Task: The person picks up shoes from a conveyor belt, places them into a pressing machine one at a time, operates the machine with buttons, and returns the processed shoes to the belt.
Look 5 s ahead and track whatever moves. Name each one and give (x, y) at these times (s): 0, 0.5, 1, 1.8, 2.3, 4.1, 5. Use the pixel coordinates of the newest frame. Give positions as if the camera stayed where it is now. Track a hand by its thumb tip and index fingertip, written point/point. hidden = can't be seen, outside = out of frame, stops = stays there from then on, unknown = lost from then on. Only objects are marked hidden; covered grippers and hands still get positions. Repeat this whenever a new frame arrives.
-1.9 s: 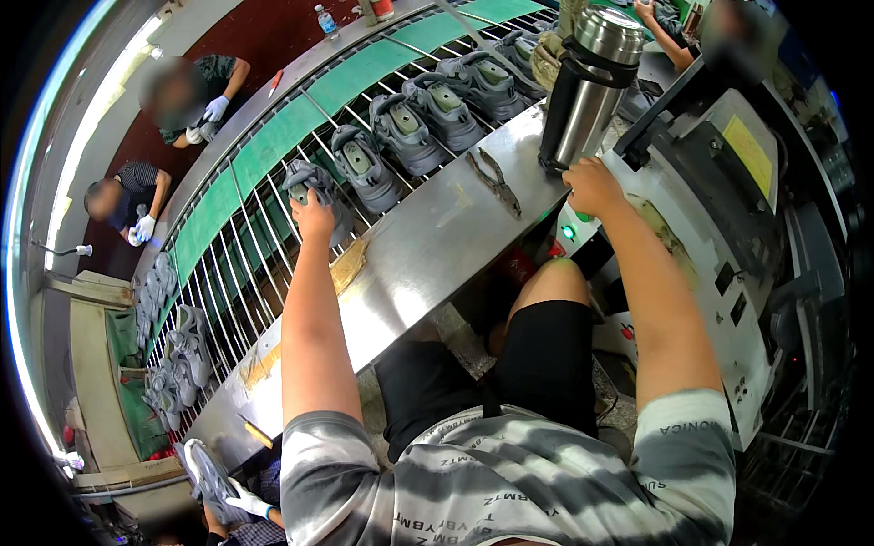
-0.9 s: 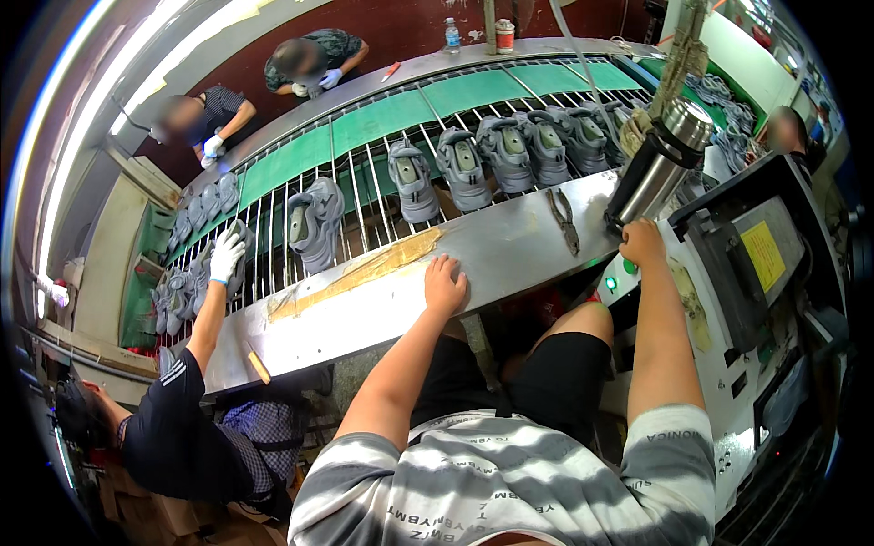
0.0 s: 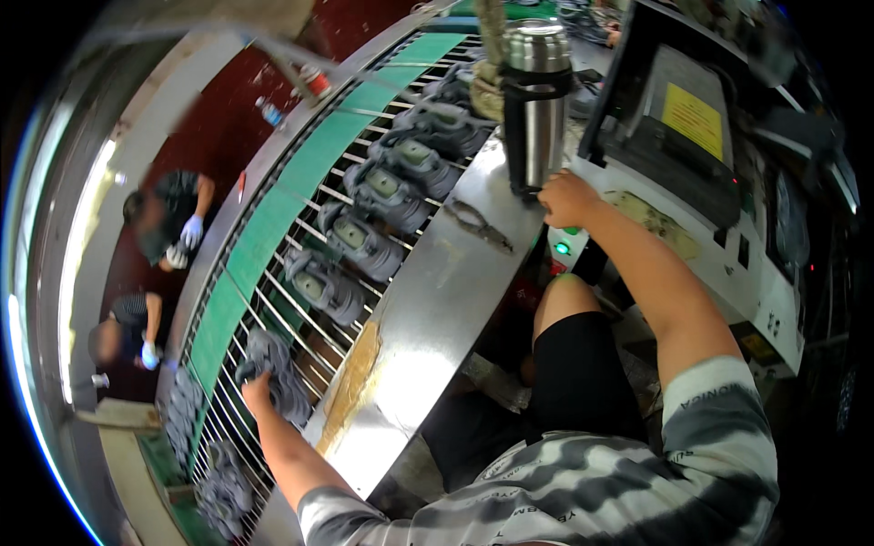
grey sneaker: (277, 374) (300, 358) (365, 393) (425, 348) (424, 349) (419, 344) (419, 344)
grey sneaker: (791, 218) (791, 218) (791, 218) (788, 215) (820, 242) (300, 328) (341, 252)
left hand: (274, 366)/(262, 375) (284, 359)/(262, 358) (326, 392)/(329, 390) (390, 337)/(365, 346) (402, 342)/(374, 349) (320, 332)/(299, 348) (347, 255)/(339, 237)
right hand: (561, 218)/(560, 209) (542, 215)/(541, 205) (540, 213)/(538, 207) (782, 211)/(802, 212) (799, 256)/(823, 266) (454, 286)/(453, 268) unknown

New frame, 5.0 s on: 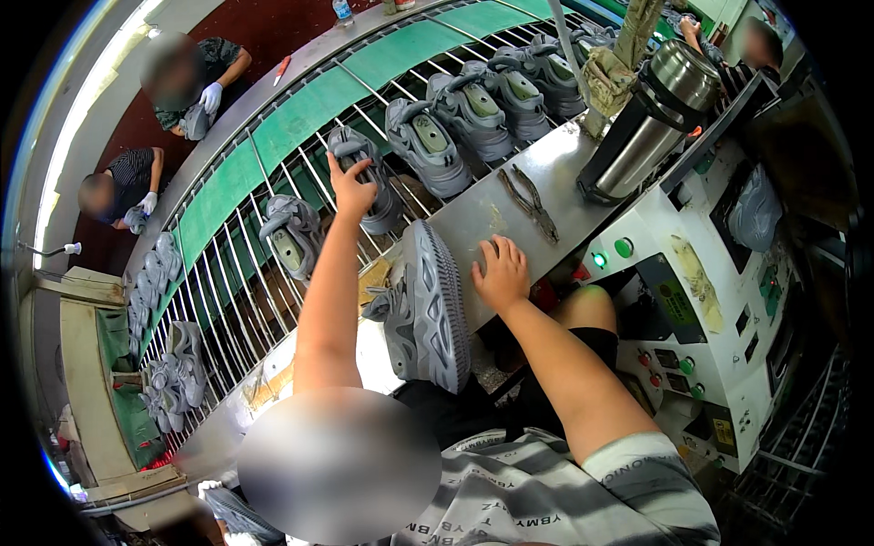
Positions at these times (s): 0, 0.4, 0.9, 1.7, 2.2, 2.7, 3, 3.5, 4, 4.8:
grey sneaker: (423, 308) (423, 308) (423, 308) (624, 387) (806, 373) (800, 331) (809, 339) (808, 342) (809, 354) (804, 354)
grey sneaker: (365, 177) (385, 175) stops
left hand: (370, 184)/(368, 161) (359, 221)/(353, 212) (372, 362)/(372, 362) (356, 353)/(355, 351) (391, 329)/(392, 328) (411, 327)/(410, 327) (578, 343)/(580, 339) (617, 365)/(615, 360) (619, 371)/(616, 366) (556, 318)/(556, 316)

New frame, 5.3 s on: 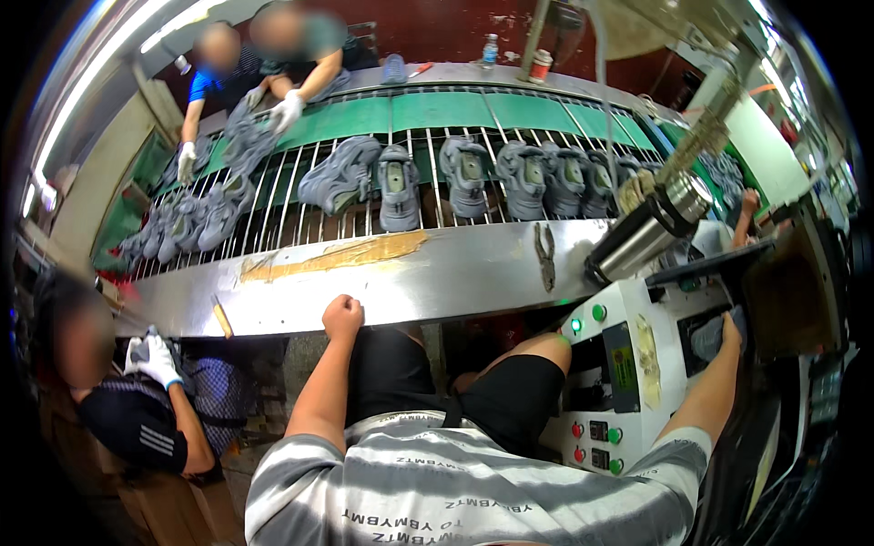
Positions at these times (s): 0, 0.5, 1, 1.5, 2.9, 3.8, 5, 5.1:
grey sneaker: (714, 336) (726, 359) (442, 289) (339, 281) stops
grey sneaker: (339, 175) (339, 175) (339, 175) (339, 175) (319, 170) (546, 304) (715, 325) (715, 325)
left hand: (350, 302)/(349, 304) (355, 302)/(354, 304) (374, 320)/(388, 271) (335, 315)/(322, 294) (306, 179)/(296, 164) (456, 313)/(454, 319) (437, 292)/(430, 295) (440, 295)/(432, 295)
right hand: (721, 312)/(732, 333) (701, 355)/(721, 375) (467, 332)/(465, 298) (399, 271)/(405, 269) (394, 273)/(401, 272) (560, 316)/(536, 272) (669, 301)/(685, 294) (609, 304)/(627, 278)

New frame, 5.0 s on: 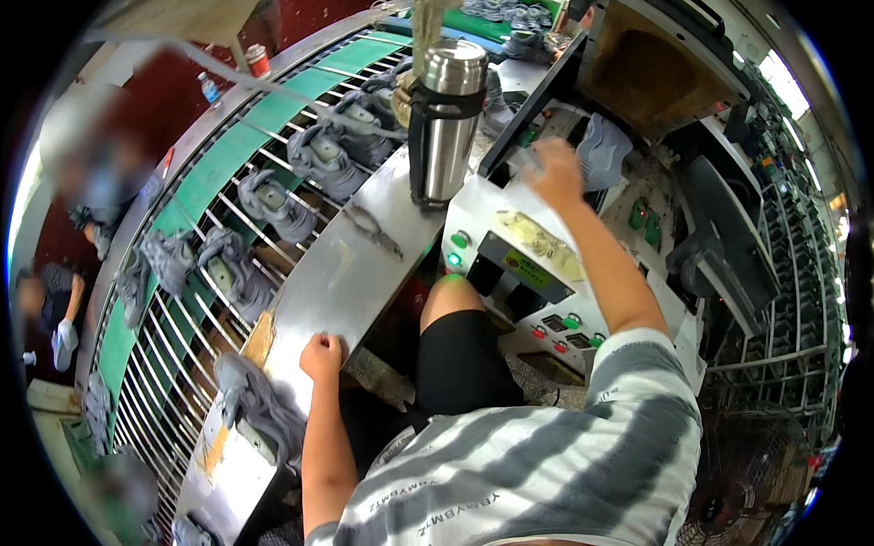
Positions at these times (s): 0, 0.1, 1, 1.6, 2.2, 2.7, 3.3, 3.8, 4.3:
grey sneaker: (687, 266) (687, 266) (687, 266) (687, 266) (687, 266) (702, 251) (726, 243) (660, 274) (275, 457)
grey sneaker: (259, 411) (259, 411) (235, 371) (206, 313) (213, 300) stops
left hand: (331, 337)/(328, 344) (334, 340)/(330, 343) (257, 377)/(225, 384) (230, 325)/(200, 327) (304, 359)/(291, 348) (300, 358)/(289, 349) (300, 361)/(289, 353) (374, 402)/(358, 389) (290, 491)/(273, 462)
right hand: (533, 170)/(544, 150) (476, 221)/(473, 186) (394, 282)/(384, 257) (326, 346)/(318, 318) (385, 344)/(377, 344) (701, 243)/(725, 242) (699, 262)/(731, 272) (636, 316)/(655, 290) (395, 473)/(356, 455)

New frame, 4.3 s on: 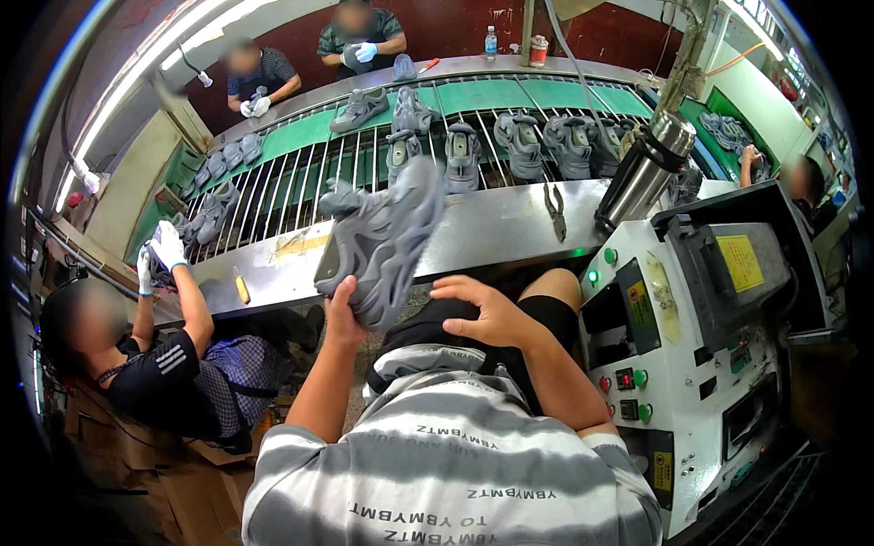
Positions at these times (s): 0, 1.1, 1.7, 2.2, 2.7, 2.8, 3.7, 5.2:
grey sneaker: (381, 243) (354, 160) (383, 160) stops
grey sneaker: (412, 112) (412, 112) (416, 116) (391, 95) (491, 225) (544, 243) (618, 391) (761, 420)
left hand: (355, 278)/(363, 259) (362, 182)/(339, 174) (407, 120)/(400, 122) (366, 117)/(380, 114) (475, 254)/(495, 260) (524, 275)/(543, 282) (618, 352)/(617, 382) (589, 393)/(590, 390)
right hand: (449, 327)/(439, 289) (534, 242)/(541, 224) (533, 247)/(529, 237) (528, 241)/(525, 231) (516, 255)/(498, 232) (568, 274)/(548, 245) (639, 425)/(659, 379) (664, 520)/(663, 520)

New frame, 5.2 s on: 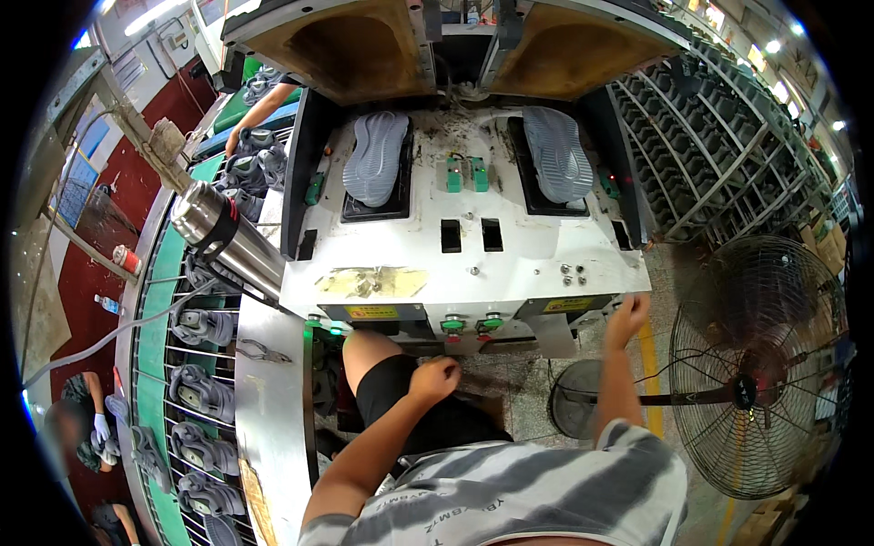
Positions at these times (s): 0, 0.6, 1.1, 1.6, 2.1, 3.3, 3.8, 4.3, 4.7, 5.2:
grey sneaker: (374, 158) (374, 158) (400, 150) (416, 155) (235, 509) outside (237, 542) (220, 530) stops
grey sneaker: (223, 532) (223, 532) (223, 532) (223, 532) (223, 532) (223, 532) (223, 532) (223, 532) (181, 517) outside
left hand: (457, 369)/(455, 365) (357, 379)/(362, 379) (296, 518)/(300, 517) (298, 495)/(299, 493) outside/(254, 527) outside (256, 544)/outside outside/(225, 542) (197, 527)/(176, 521) outside
right hand: (626, 289)/(625, 289) (469, 350)/(471, 342) (380, 133)/(419, 107) (410, 185)/(448, 155) (283, 520)/(244, 497) (397, 375)/(398, 375) (396, 376)/(398, 376) (330, 447)/(326, 448) (310, 509)/(308, 508) (313, 510)/(312, 506)

